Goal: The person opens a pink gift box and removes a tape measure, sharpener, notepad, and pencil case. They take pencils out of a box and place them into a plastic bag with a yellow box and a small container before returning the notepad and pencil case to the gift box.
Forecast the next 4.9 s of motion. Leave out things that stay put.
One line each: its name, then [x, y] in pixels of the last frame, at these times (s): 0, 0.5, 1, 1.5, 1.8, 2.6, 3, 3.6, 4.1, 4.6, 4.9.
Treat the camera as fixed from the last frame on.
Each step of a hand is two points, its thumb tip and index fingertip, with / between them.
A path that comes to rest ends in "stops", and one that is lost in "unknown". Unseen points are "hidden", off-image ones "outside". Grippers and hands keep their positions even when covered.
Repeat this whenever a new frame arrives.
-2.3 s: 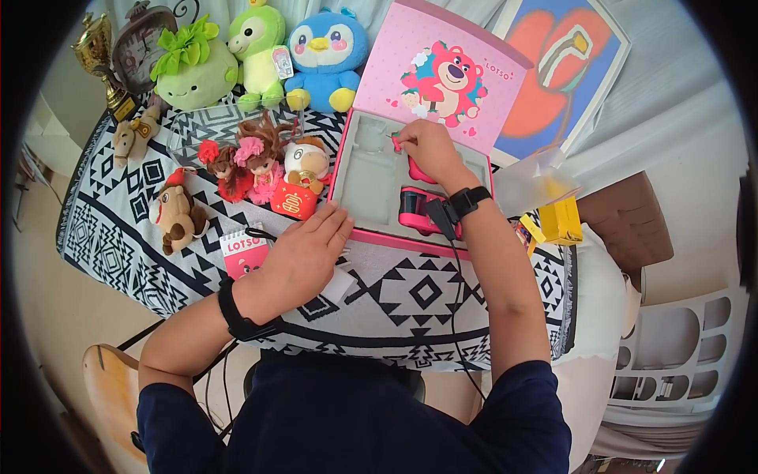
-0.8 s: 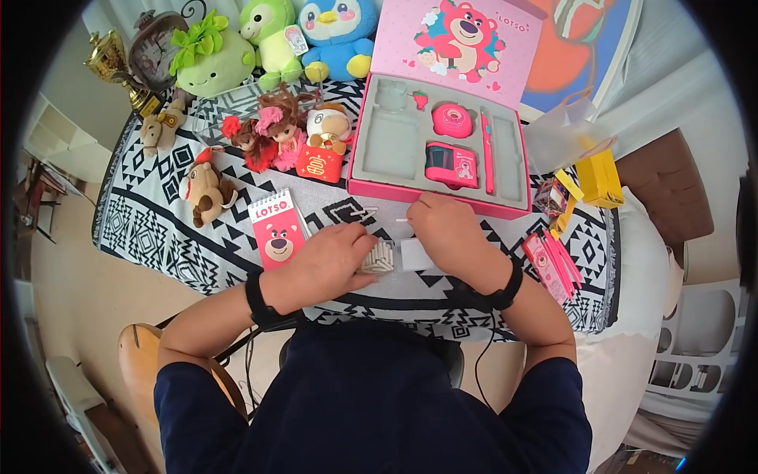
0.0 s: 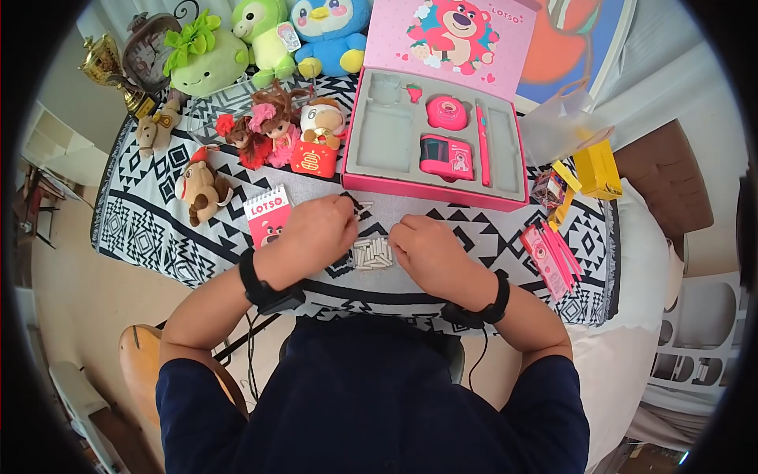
clear case of white eraser refills: [372, 252] [372, 252] [372, 252] [372, 252] [372, 252] [372, 252] [372, 252] [373, 251] [364, 254] [374, 258] [392, 249]
small case lid with pink label: hidden hidden hidden hidden hidden hidden hidden [411, 246] [365, 250] [375, 257] [393, 248]
black elastic band: hidden hidden hidden hidden hidden hidden hidden hidden hidden [334, 255] [347, 234]
left hand: [353, 223]/[343, 221] [365, 255]/[356, 253] [359, 227]/[347, 226] [357, 215]/[350, 211] [358, 250]/[350, 246] [370, 258]/[356, 255] [371, 253]/[355, 253] [358, 273]/[357, 231] [333, 260]/[338, 246] [344, 268]/[338, 267] [356, 246]/[353, 252]
right hand: [401, 251]/[402, 247] [384, 256]/[389, 253] [387, 220]/[386, 218] [379, 211]/[379, 204] [386, 245]/[394, 242] [385, 255]/[396, 250] [387, 243]/[399, 241] [419, 254]/[421, 237] [370, 262]/[368, 235] [371, 263]/[375, 251] [386, 250]/[387, 242]

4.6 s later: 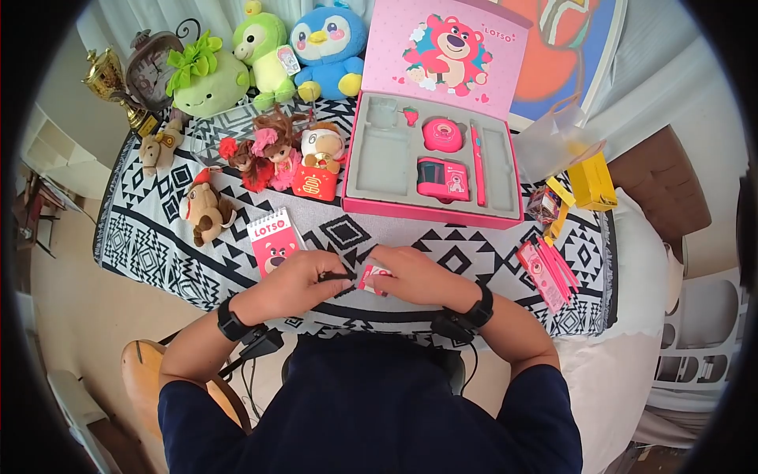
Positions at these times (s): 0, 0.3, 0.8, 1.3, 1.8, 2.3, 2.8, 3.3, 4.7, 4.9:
clear case of white eraser refills: [374, 278] [391, 270] [407, 253] [414, 241] [413, 232] [412, 232] [390, 244] [372, 284] [372, 213] [377, 200]
small case lid with pink label: [375, 277] [393, 269] [412, 251] [416, 237] [416, 229] [415, 229] [394, 241] [374, 279] [370, 208] [376, 194]
black elastic band: [336, 276] [350, 257] [391, 251] [409, 246] [413, 227] [413, 220] [389, 239] [375, 271] [371, 203] [376, 190]
left hand: [345, 288]/[340, 287] [357, 268]/[355, 274] [385, 306]/[382, 274] [401, 319]/[411, 277] [404, 302]/[412, 260] [400, 259]/[413, 247] [376, 234]/[390, 247] [373, 256]/[389, 270] [363, 258]/[368, 209] [364, 256]/[369, 206]
right hand: [371, 283]/[375, 271] [386, 271]/[387, 263] [400, 252]/[396, 249] [412, 231]/[401, 224] [419, 220]/[400, 206] [414, 217]/[401, 206] [419, 245]/[410, 209] [401, 284]/[378, 276] [390, 228]/[381, 202] [390, 216]/[387, 189]

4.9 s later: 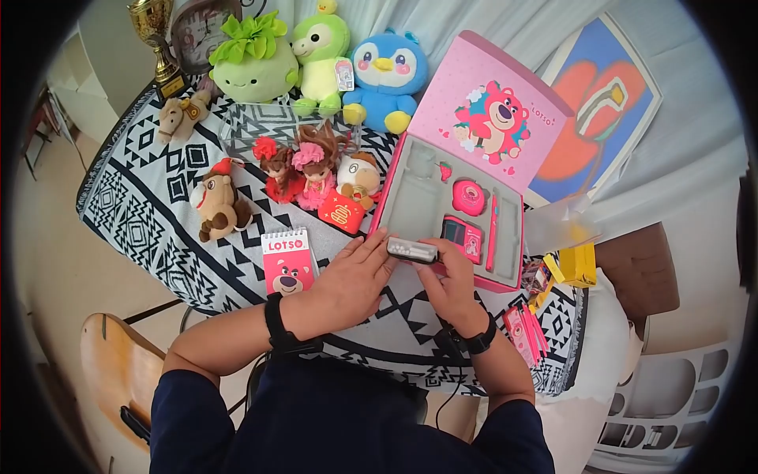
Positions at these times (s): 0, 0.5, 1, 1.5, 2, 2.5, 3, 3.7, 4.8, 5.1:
clear case of white eraser refills: [412, 251] [425, 226] [421, 149] [418, 160] stops
small case lid with pink label: [413, 246] [426, 221] [422, 146] [418, 158] stops
black elastic band: [415, 243] [426, 230] [424, 203] [423, 180] [421, 161] stops
pink Lotso spiral notepad: [288, 264] [288, 264] [288, 264] [288, 264] [288, 264] [294, 267] [308, 286] [393, 266] [414, 210] [416, 211]
left hand: [378, 296]/[395, 251] [376, 300]/[396, 250] [375, 301]/[397, 249] [373, 299]/[395, 249] [342, 277]/[350, 234] [292, 279]/[278, 231] [307, 265]/[299, 259] [395, 213]/[393, 216] [378, 275]/[390, 237] [375, 279]/[393, 236]
right hand: [416, 267]/[420, 242] [431, 240]/[433, 216] [429, 161]/[427, 145] [418, 178]/[418, 161] [426, 184]/[428, 179] [416, 198]/[417, 181] [374, 282]/[373, 243] [397, 304]/[395, 275] [409, 234]/[412, 218] [404, 278]/[405, 264]

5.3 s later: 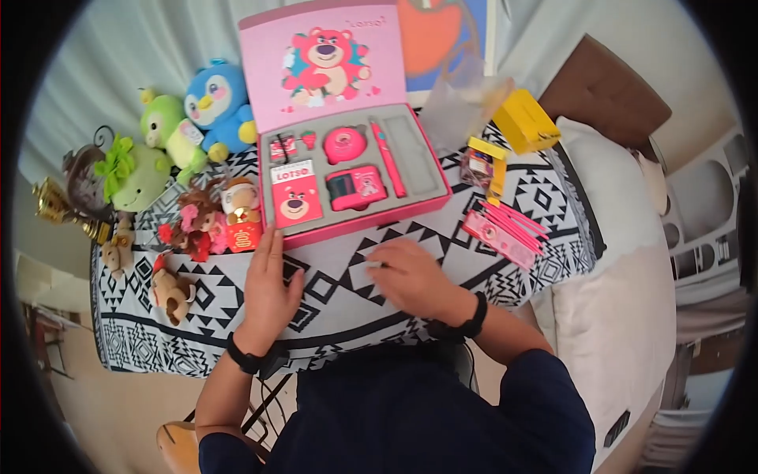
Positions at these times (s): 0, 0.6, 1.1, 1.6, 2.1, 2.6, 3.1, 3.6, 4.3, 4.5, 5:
pink Lotso pencil box: [499, 239] [494, 233] [486, 248] [436, 274] [426, 268] [431, 262] [429, 262] [417, 262] stops
pink pencil: hidden hidden [518, 234] [518, 234] [508, 228] [492, 256] [472, 267] hidden hidden hidden hidden
pink pencil: hidden hidden [523, 227] [523, 227] [523, 227] [523, 227] [523, 227] [518, 226] [510, 224] [493, 250] [472, 262]
left hand: [296, 274]/[277, 229] [298, 275]/[282, 228] [305, 274]/[295, 235] [401, 297]/[412, 262] [382, 281]/[390, 247] [393, 279]/[396, 248] [395, 282]/[394, 250] [383, 281]/[384, 248] stops
right hand: [380, 283]/[370, 273] [510, 256]/[513, 237] [512, 268]/[508, 248] [444, 277]/[443, 252] [532, 248]/[533, 241] [524, 269]/[525, 258] [495, 276]/[491, 253] [502, 239]/[510, 216] [530, 240]/[533, 235] [515, 262]/[518, 255] [479, 279]/[479, 254]

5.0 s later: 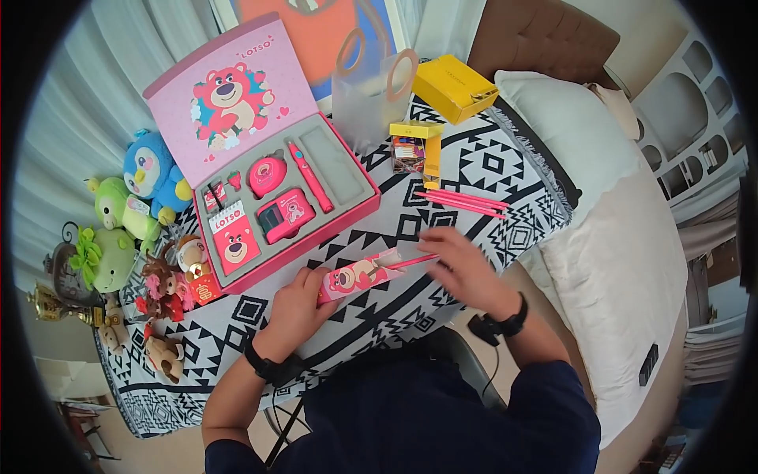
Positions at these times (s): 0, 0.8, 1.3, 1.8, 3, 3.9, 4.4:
pink pencil: [463, 206] [463, 206] [453, 201] [429, 246] hidden hidden hidden
pink pencil: [463, 203] [463, 203] [463, 203] [463, 203] [453, 198] [418, 258] hidden
right hand: [429, 274]/[420, 248] [468, 234]/[466, 214] [486, 219]/[484, 212] [468, 248]/[462, 237] [478, 205]/[476, 196] [457, 251]/[446, 242] [383, 298]/[364, 256]

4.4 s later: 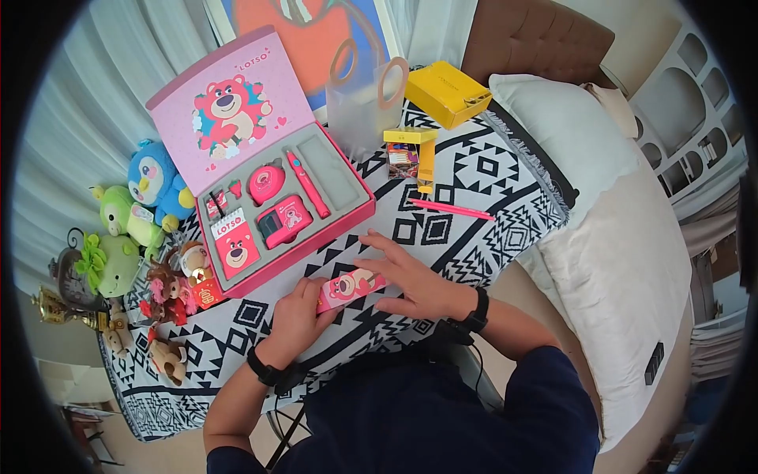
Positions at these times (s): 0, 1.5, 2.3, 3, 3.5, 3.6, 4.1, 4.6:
pink pencil: [451, 210] [415, 255] hidden hidden hidden hidden hidden hidden
pink pencil: [454, 207] [454, 207] [448, 199] [425, 256] [395, 268] [387, 268] hidden hidden
right hand: [377, 299]/[358, 258] [458, 253]/[447, 243] [478, 210]/[477, 199] [470, 248]/[462, 239] [429, 265]/[418, 257] [418, 268]/[407, 259] [392, 268]/[382, 240] [372, 275]/[365, 240]

